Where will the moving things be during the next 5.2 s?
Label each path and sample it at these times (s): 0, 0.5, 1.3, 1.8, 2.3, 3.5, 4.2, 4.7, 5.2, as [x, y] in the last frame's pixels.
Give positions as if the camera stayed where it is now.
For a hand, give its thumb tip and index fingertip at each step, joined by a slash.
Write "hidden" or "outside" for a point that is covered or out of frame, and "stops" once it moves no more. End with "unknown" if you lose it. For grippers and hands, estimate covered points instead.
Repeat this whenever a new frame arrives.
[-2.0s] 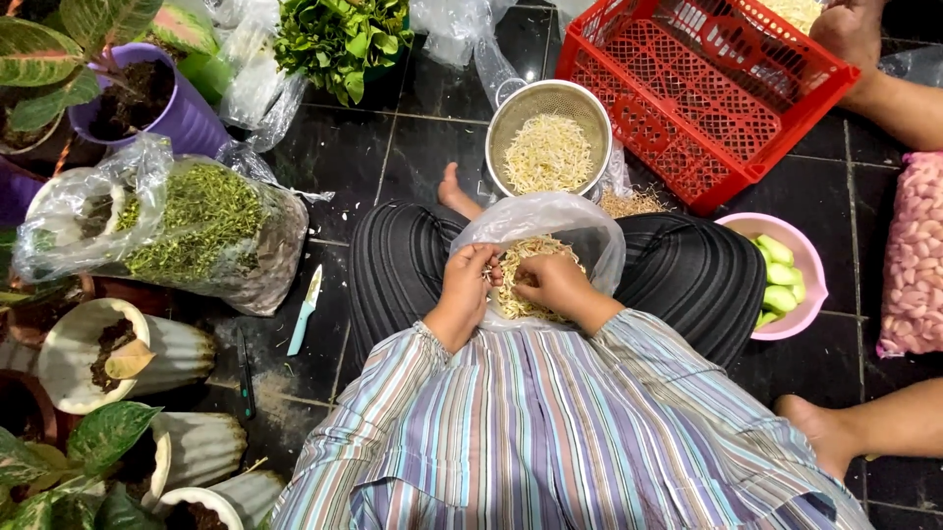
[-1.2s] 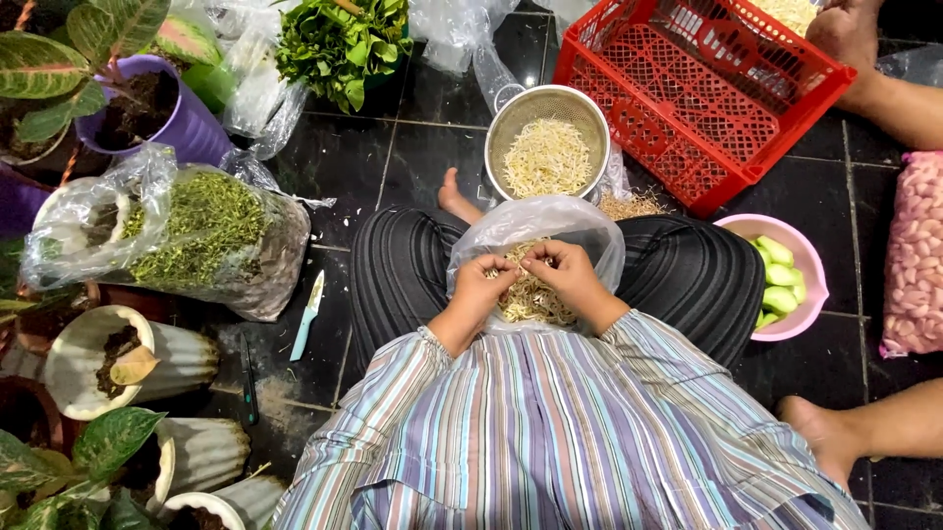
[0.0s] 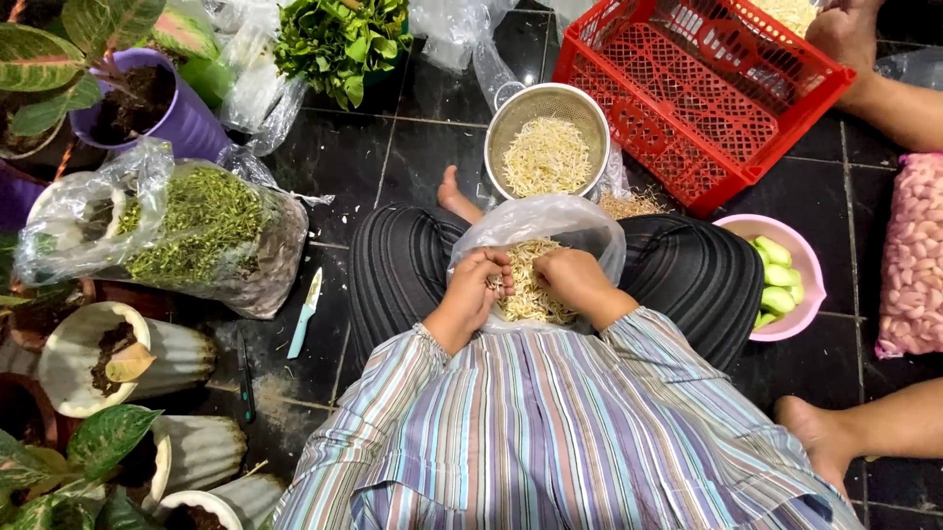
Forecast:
handful of bean sprouts: [494, 281] [497, 276] [498, 280] [494, 272] [510, 279] [512, 289] [518, 280] stops
left hand: [501, 264]/[506, 258] [518, 271]/[517, 270] [507, 259]/[508, 261] [478, 241]/[504, 247] [469, 238]/[524, 254] [526, 267]/[525, 270] [500, 251]/[530, 257] [482, 240]/[532, 252] [483, 240]/[535, 255]
right hand: [546, 279]/[547, 279] [533, 278]/[536, 268] [584, 214]/[527, 234] [557, 261]/[542, 229] [541, 268]/[526, 234] [539, 280]/[511, 242] [658, 178]/[661, 147] [655, 179]/[662, 132] [538, 277]/[548, 275]

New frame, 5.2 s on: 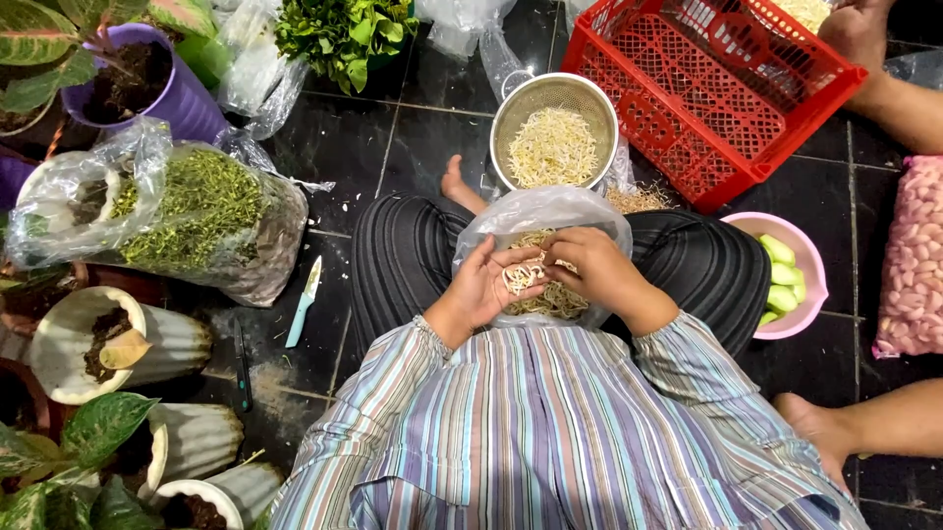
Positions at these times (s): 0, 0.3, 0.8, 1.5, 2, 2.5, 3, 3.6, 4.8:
handful of bean sprouts: [520, 275] [520, 277] [519, 277] [517, 275] [514, 286] [508, 276] [500, 278] stops
left hand: [486, 231]/[538, 247] [487, 232]/[537, 248] [484, 232]/[535, 248] [512, 248]/[536, 248] [529, 265]/[530, 264] [508, 251]/[514, 255] [506, 262]/[512, 254] [520, 262]/[522, 257] [517, 256]/[514, 256]
right hand: [543, 270]/[552, 267] [539, 270]/[540, 262] [534, 268]/[532, 262] [537, 265]/[537, 259] [537, 261]/[542, 262] [653, 178]/[666, 145] [544, 256]/[543, 251] [541, 255]/[538, 245] [534, 258]/[538, 257]

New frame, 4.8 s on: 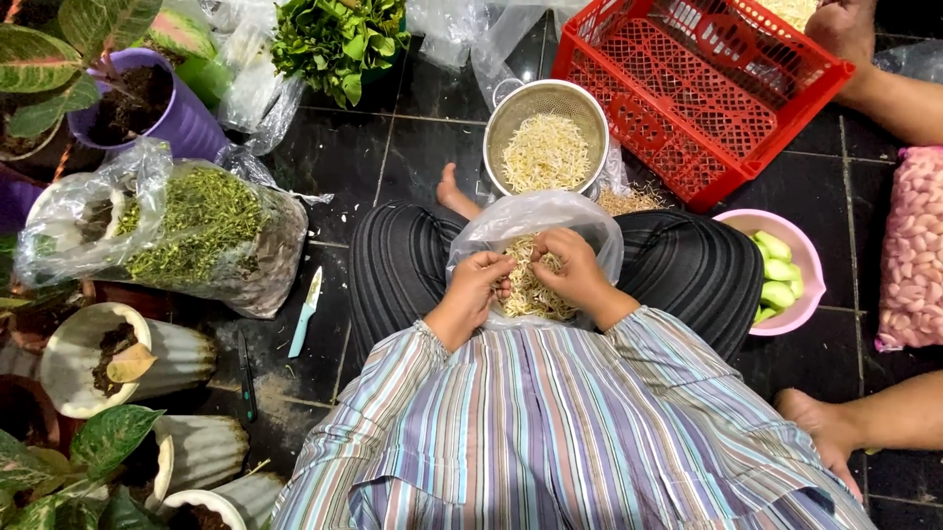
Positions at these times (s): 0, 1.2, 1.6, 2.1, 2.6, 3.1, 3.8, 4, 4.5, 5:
left hand: [514, 259]/[511, 259] [505, 257]/[504, 258] [494, 257]/[501, 248] [527, 272]/[520, 264] [520, 269]/[516, 267] [492, 258]/[503, 254] [486, 248]/[499, 251] [490, 248]/[499, 253] [521, 262]/[520, 258] [520, 265]/[519, 265]
right hand: [530, 261]/[534, 259] [535, 253]/[535, 243] [519, 265]/[521, 260] [528, 250]/[531, 254] [519, 260]/[521, 260] [549, 244]/[542, 242] [534, 272]/[540, 273] [535, 264]/[536, 268] [528, 252]/[532, 254] [522, 260]/[526, 261]

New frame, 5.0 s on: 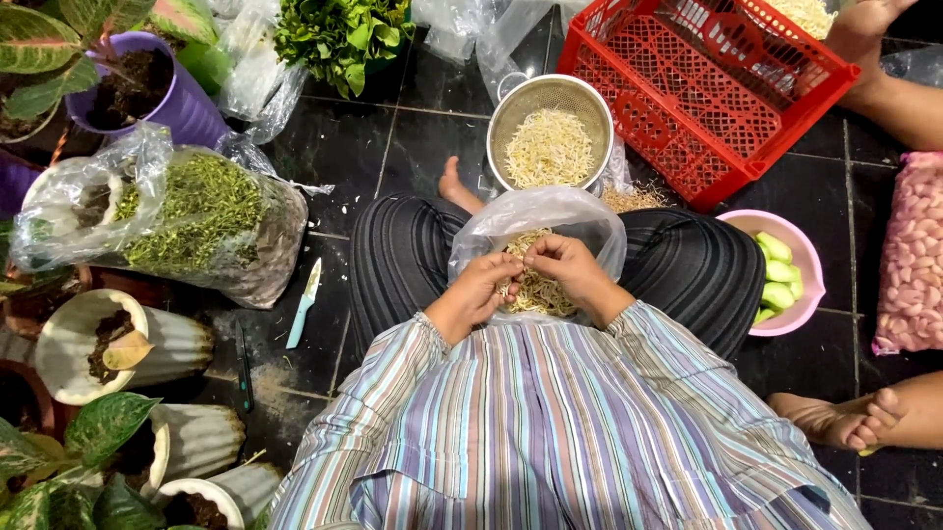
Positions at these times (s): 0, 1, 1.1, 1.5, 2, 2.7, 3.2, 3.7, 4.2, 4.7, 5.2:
handful of bean sprouts: [501, 284] [487, 267] [487, 267] [488, 271] [494, 275] [494, 266] [483, 263] [490, 274] stops
left hand: [521, 263]/[520, 263] [486, 246]/[491, 247] [486, 245]/[491, 247] [492, 243]/[495, 248] [507, 250]/[509, 252] [522, 266]/[517, 264] [480, 235]/[491, 243] [501, 250]/[499, 252] [518, 264]/[515, 260] [491, 243]/[494, 244] [493, 243]/[498, 249]
right hand: [523, 258]/[527, 259] [519, 290]/[522, 281] [518, 287]/[521, 280] [523, 284]/[527, 277] [526, 256]/[527, 254] [528, 251]/[528, 251] [513, 278]/[518, 272] [525, 251]/[527, 253] [522, 248]/[530, 254] [530, 257]/[524, 252] [528, 256]/[529, 259]

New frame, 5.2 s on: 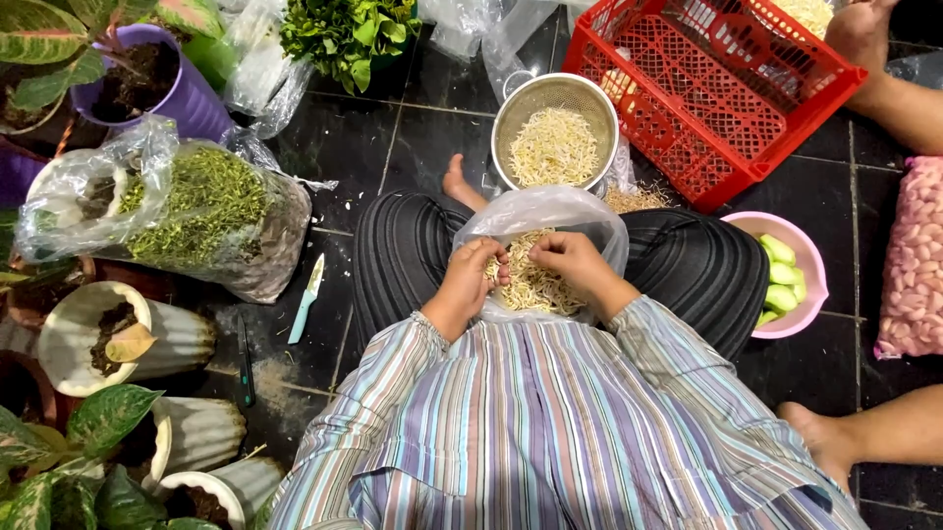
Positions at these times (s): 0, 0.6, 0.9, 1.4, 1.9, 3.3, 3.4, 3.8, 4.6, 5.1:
left hand: [497, 243]/[501, 250] [525, 263]/[520, 265] [526, 270]/[521, 274] [529, 273]/[523, 273] [491, 248]/[498, 249] [514, 258]/[512, 258] [514, 260]/[511, 258] [487, 249]/[489, 238] [516, 259]/[513, 258] [517, 268]/[513, 266]
right hand: [531, 256]/[532, 260] [525, 253]/[527, 256] [522, 258]/[527, 261] [524, 255]/[530, 254] [532, 264]/[534, 259] [525, 260]/[527, 257] [528, 253]/[528, 254] [516, 254]/[515, 250] [511, 252]/[513, 249] [523, 249]/[522, 253]

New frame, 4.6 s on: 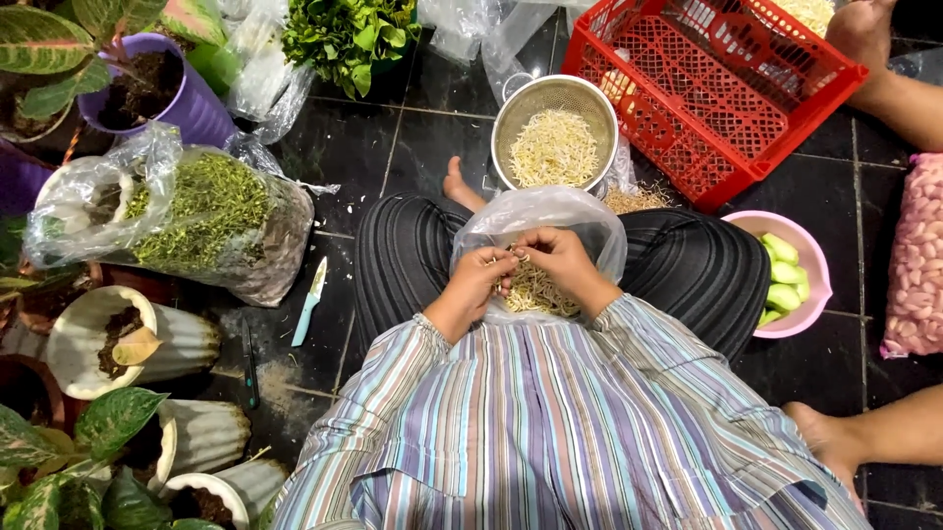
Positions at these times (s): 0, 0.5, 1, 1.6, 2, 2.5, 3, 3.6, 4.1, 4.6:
left hand: [517, 258]/[514, 257] [517, 266]/[514, 264] [486, 245]/[492, 248] [513, 254]/[515, 254] [510, 250]/[510, 249] [510, 249]/[509, 247] [484, 240]/[490, 241] [503, 249]/[504, 248] [522, 264]/[517, 259] [508, 250]/[508, 250]
right hand: [512, 251]/[514, 248] [523, 247]/[523, 252] [531, 253]/[534, 244] [523, 251]/[524, 245] [517, 261]/[519, 255] [519, 259]/[520, 258] [527, 260]/[521, 258] [524, 244]/[528, 248] [519, 246]/[526, 250] [532, 237]/[534, 239]

